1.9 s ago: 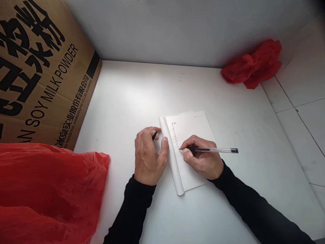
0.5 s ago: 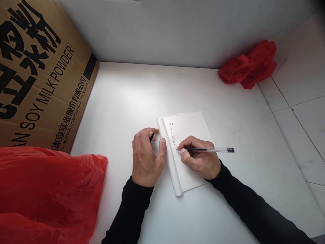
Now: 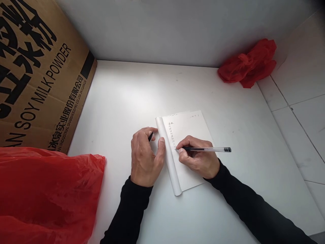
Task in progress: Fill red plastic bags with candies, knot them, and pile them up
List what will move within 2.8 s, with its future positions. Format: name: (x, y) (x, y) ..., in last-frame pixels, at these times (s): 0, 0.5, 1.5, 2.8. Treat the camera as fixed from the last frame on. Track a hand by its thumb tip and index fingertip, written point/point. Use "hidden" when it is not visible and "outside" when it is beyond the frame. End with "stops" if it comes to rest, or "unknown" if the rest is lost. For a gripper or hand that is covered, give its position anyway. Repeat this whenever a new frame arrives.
clear pen with black grip: (204, 149) (205, 149) (205, 148) (265, 209)
black pen cap: (150, 136) (150, 136) (150, 136) (193, 219)
left hand: (161, 140)/(157, 133) (161, 140)/(157, 133) (161, 140)/(156, 133) (196, 225)/(199, 220)
right hand: (183, 152)/(179, 152) (184, 153)/(181, 153) (184, 152)/(181, 152) (240, 222)/(226, 216)

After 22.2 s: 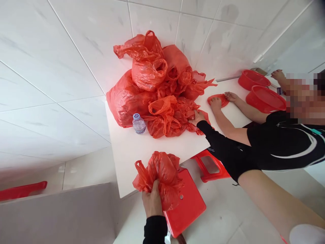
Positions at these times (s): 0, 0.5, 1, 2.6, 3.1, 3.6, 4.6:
small bunch of knotted red bags: (160, 178) (148, 188) (148, 191) hidden hidden hidden hidden
large bunch of knotted red bags: (192, 117) (192, 117) (184, 121) hidden hidden hidden hidden
left hand: (157, 179)/(156, 177) (147, 189)/(144, 186) (145, 193)/(144, 190) unknown

